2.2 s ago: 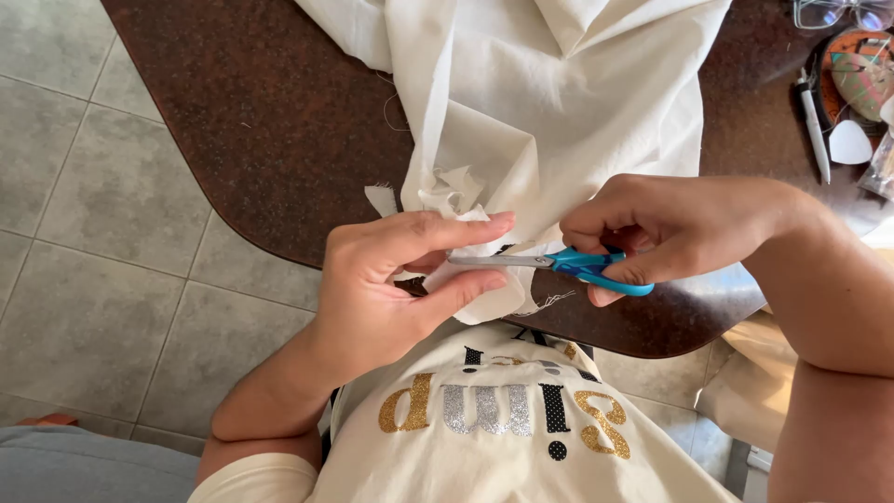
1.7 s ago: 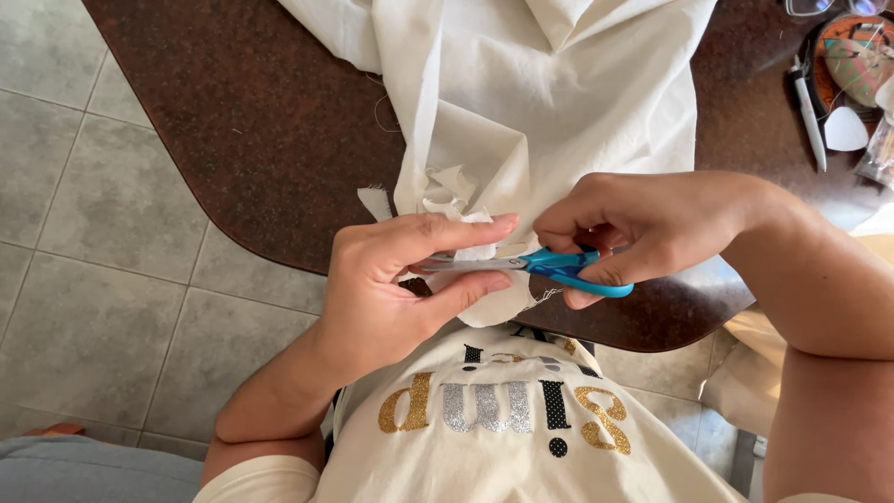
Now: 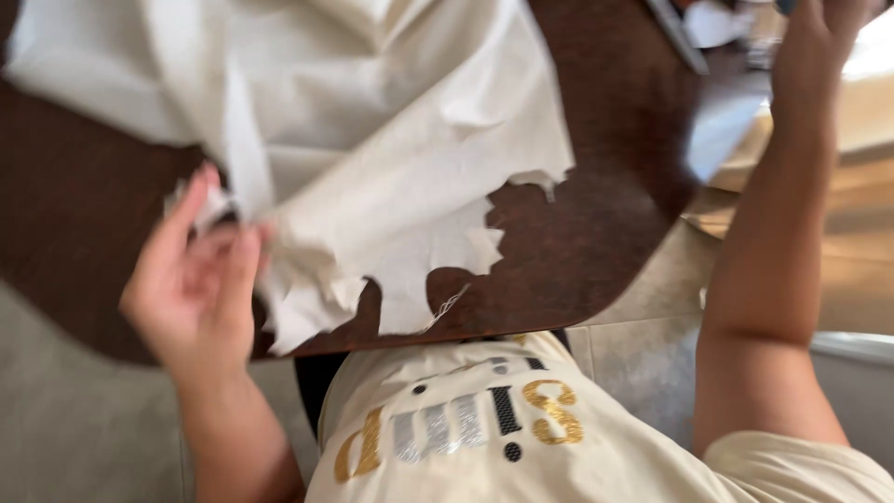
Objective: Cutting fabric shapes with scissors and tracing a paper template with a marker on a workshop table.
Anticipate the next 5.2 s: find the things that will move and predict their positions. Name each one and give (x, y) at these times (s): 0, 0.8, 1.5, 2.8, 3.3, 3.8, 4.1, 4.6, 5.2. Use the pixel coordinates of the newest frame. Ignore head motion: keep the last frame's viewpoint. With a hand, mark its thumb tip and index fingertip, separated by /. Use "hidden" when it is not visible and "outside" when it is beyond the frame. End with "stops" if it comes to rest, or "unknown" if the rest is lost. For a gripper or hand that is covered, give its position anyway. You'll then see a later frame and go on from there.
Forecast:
blue-handled scissors: hidden (457, 306) (606, 296) (525, 307) (522, 300) stops
large white cloth: (356, 119) (323, 80) (306, 72) (366, 121) (371, 123) (377, 118) stops
left hand: (251, 235)/(200, 185) (397, 266)/(408, 251) (441, 182)/(440, 127) (500, 242)/(476, 165) (506, 246)/(485, 174) (502, 240)/(475, 168) (505, 246)/(480, 171) (506, 258)/(489, 180) (515, 277)/(506, 200)
right hand: outside (451, 348)/(482, 316) (601, 349)/(578, 321) (527, 342)/(519, 339) (521, 331)/(518, 334) (517, 334)/(521, 341) (517, 333)/(521, 338) (522, 338)/(519, 342) (529, 339)/(523, 338)

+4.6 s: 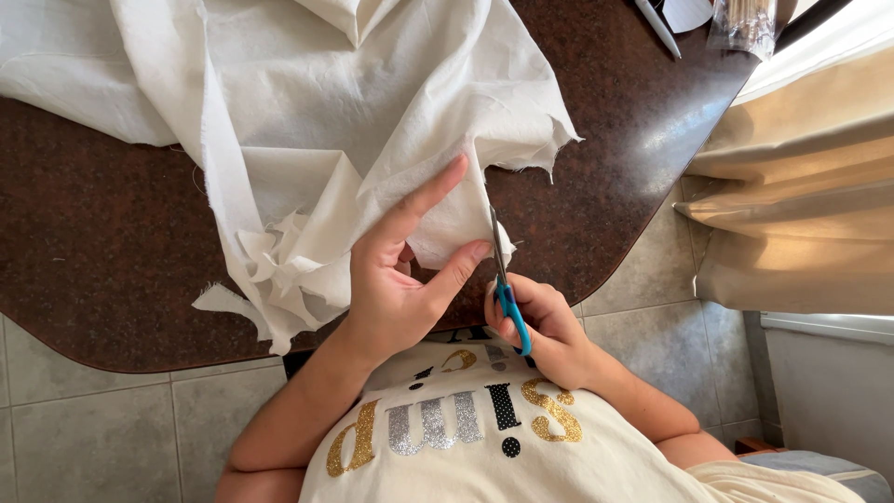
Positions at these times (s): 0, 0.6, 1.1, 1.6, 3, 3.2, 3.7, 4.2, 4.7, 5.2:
blue-handled scissors: (503, 288) (507, 287) (502, 291) (500, 291) (492, 302) (491, 303) (495, 306) (504, 304) (474, 297) (476, 291)
large white cloth: (342, 109) (347, 110) (347, 112) (343, 114) (334, 125) (327, 127) (328, 136) (319, 138) (308, 142) (304, 144)
white fabric petal cutout: hidden hidden hidden hidden hidden hidden hidden (400, 280) (378, 285) (371, 289)
left hand: (483, 244)/(461, 166) (492, 263)/(479, 185) (484, 252)/(470, 189) (483, 260)/(468, 193) (466, 270)/(459, 209) (463, 269)/(451, 203) (450, 287)/(452, 204) (436, 294)/(440, 239) (418, 280)/(410, 241) (412, 286)/(400, 237)
right hand: (502, 324)/(502, 329) (509, 325)/(506, 325) (504, 329)/(506, 333) (501, 330)/(505, 331) (492, 340)/(501, 338) (494, 343)/(503, 339) (501, 344)/(517, 340) (516, 346)/(546, 331) (491, 335)/(514, 320) (494, 330)/(520, 315)

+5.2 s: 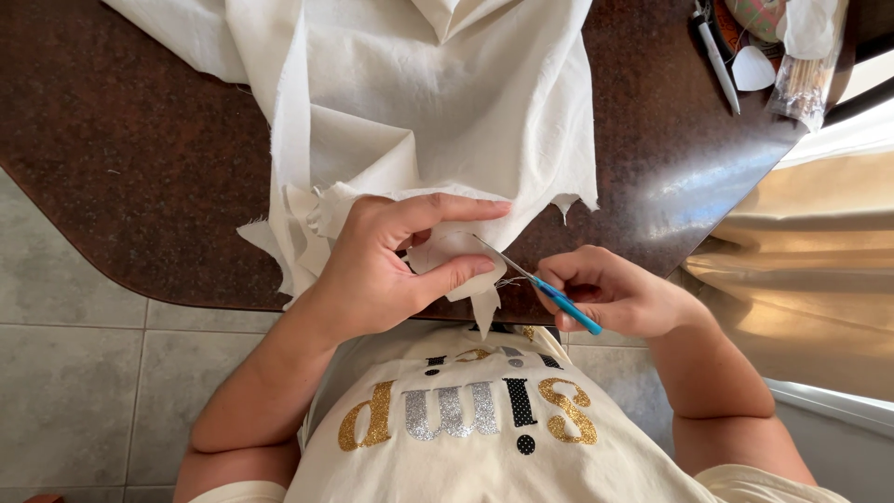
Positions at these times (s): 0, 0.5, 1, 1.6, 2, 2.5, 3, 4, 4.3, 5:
blue-handled scissors: (538, 284) (536, 281) (532, 276) (536, 274) (519, 278) (514, 274) (522, 255) (464, 208) (451, 222) (451, 238)
large white cloth: (430, 105) (425, 102) (430, 102) (427, 104) (407, 108) (399, 114) (402, 106) (299, 108) stops
white fabric petal cutout: (457, 257) (459, 261) (466, 263) (466, 273) (440, 277) (429, 273) (432, 266) (352, 201) (349, 214) (345, 233)
left hand: (493, 263)/(500, 213) (501, 273)/(510, 217) (507, 273)/(521, 220) (494, 271)/(503, 213) (474, 263)/(477, 227) (471, 273)/(476, 221) (476, 272)/(491, 218) (367, 264)/(275, 152) (387, 232)/(328, 176) (366, 219)/(317, 199)
right hand: (554, 322)/(574, 315) (552, 320)/(576, 307) (549, 316)/(567, 302) (551, 311)/(578, 298) (539, 314)/(555, 307) (533, 315)/(553, 303) (550, 295)/(573, 275) (493, 237)/(502, 247) (462, 254)/(480, 256) (455, 268)/(478, 268)

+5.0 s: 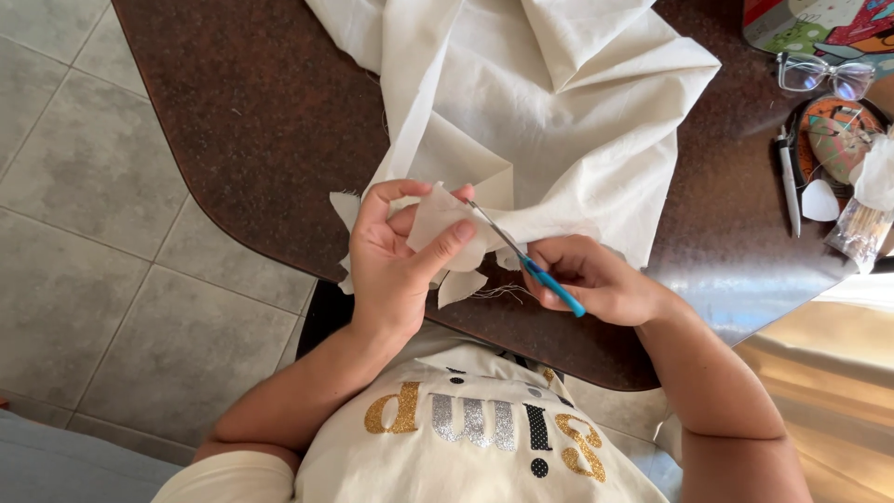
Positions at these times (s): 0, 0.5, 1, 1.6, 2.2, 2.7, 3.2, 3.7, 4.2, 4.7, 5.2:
blue-handled scissors: (531, 265) (528, 267) (532, 269) (533, 278) (535, 282) (536, 286) (539, 292) (541, 294) (530, 283) (530, 276) (511, 275)
white fabric petal cutout: (446, 231) (455, 243) (453, 243) (453, 253) (452, 265) (455, 267) (457, 275) (462, 284) (458, 300) stops
left hand: (473, 223)/(429, 192) (488, 245)/(445, 194) (485, 248)/(441, 188) (493, 263)/(469, 211) (487, 271)/(470, 221) (492, 278)/(477, 225) (495, 287)/(485, 235) (492, 288)/(495, 262) (485, 293)/(487, 253) stops
right hand: (531, 293)/(544, 300) (532, 293)/(541, 298) (538, 300)/(553, 303) (541, 309)/(553, 311) (552, 322)/(568, 305) (552, 325)/(574, 306) (549, 329)/(577, 306) (567, 327)/(592, 308) (561, 314)/(594, 287) (561, 311)/(599, 279) (543, 309)/(581, 278)

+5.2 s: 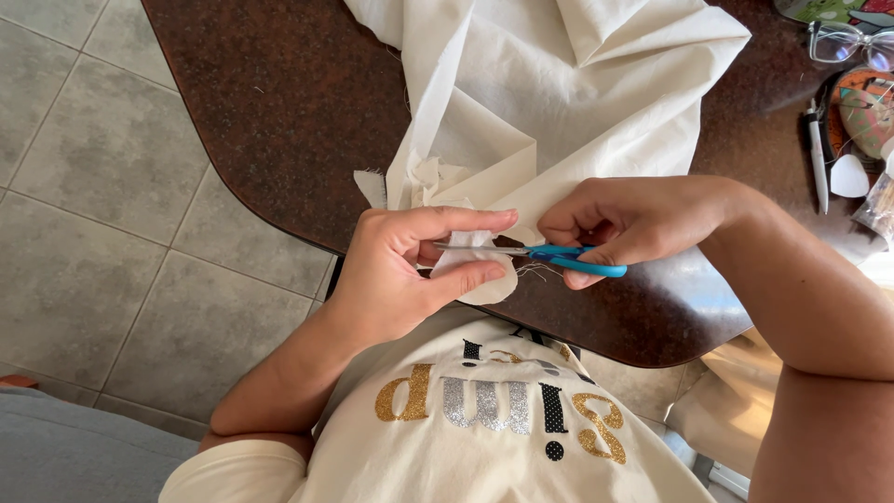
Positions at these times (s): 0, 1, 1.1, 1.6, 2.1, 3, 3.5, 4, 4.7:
blue-handled scissors: (534, 251) (515, 254) (515, 254) (626, 264) (873, 268) (730, 202) (743, 202) stops
large white cloth: (549, 92) (549, 92) (549, 92) (549, 92) (577, 80) (560, 111) (542, 89) (553, 24) (544, 5)
white fabric petal cutout: (476, 275) (479, 278) (479, 278) (478, 247) (845, 237) outside outside stops
left hand: (504, 269)/(508, 226) (506, 274)/(509, 225) (506, 276)/(508, 228) (495, 232)/(481, 173) (505, 239)/(496, 191) (470, 204)/(460, 139) (373, 138)/(406, 89) (352, 34)/outside (511, 93)/(486, 74)
right hand: (564, 287)/(604, 255) (546, 286)/(579, 261) (546, 284)/(578, 265) (653, 307)/(608, 294) (870, 313)/(814, 248) (744, 230)/(763, 229) (634, 181)/(642, 174) (763, 92)/(760, 92) (667, 203)/(685, 182)

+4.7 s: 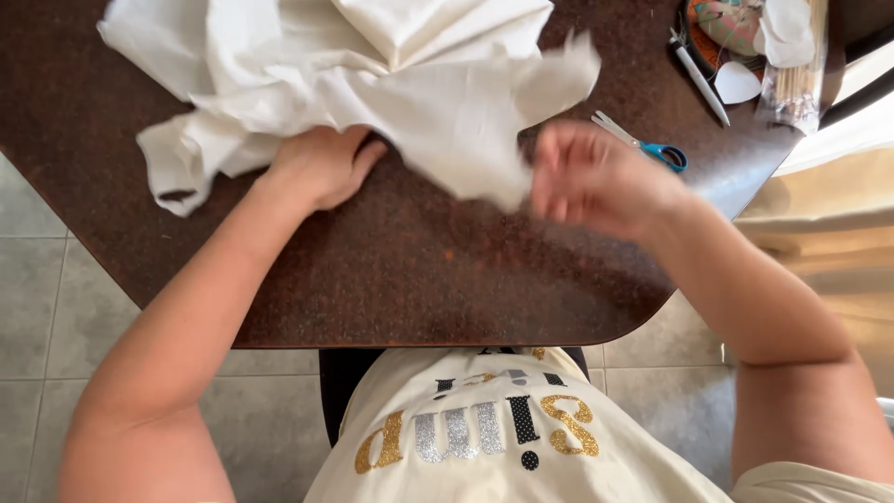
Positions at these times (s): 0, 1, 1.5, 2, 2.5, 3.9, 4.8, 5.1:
large white cloth: (370, 70) (392, 121) (396, 83) (387, 115) stops
petal-shaped paper template: (736, 84) (736, 84) (736, 84) (743, 83) (541, 185) (457, 233) (435, 214) (439, 223)
left hand: (385, 147)/(365, 136) (433, 261)/(437, 233) (456, 252)/(465, 170) (438, 261)/(465, 156) (412, 264)/(434, 149) (400, 265)/(430, 151) (405, 280)/(432, 152) (405, 278)/(432, 151)
right hand: (541, 190)/(547, 167) (470, 239)/(469, 202) (510, 282)/(493, 225) (724, 80)/(748, 73) (563, 165)/(547, 139) (458, 237)/(435, 219) (438, 199)/(449, 194) (452, 198)/(439, 204)

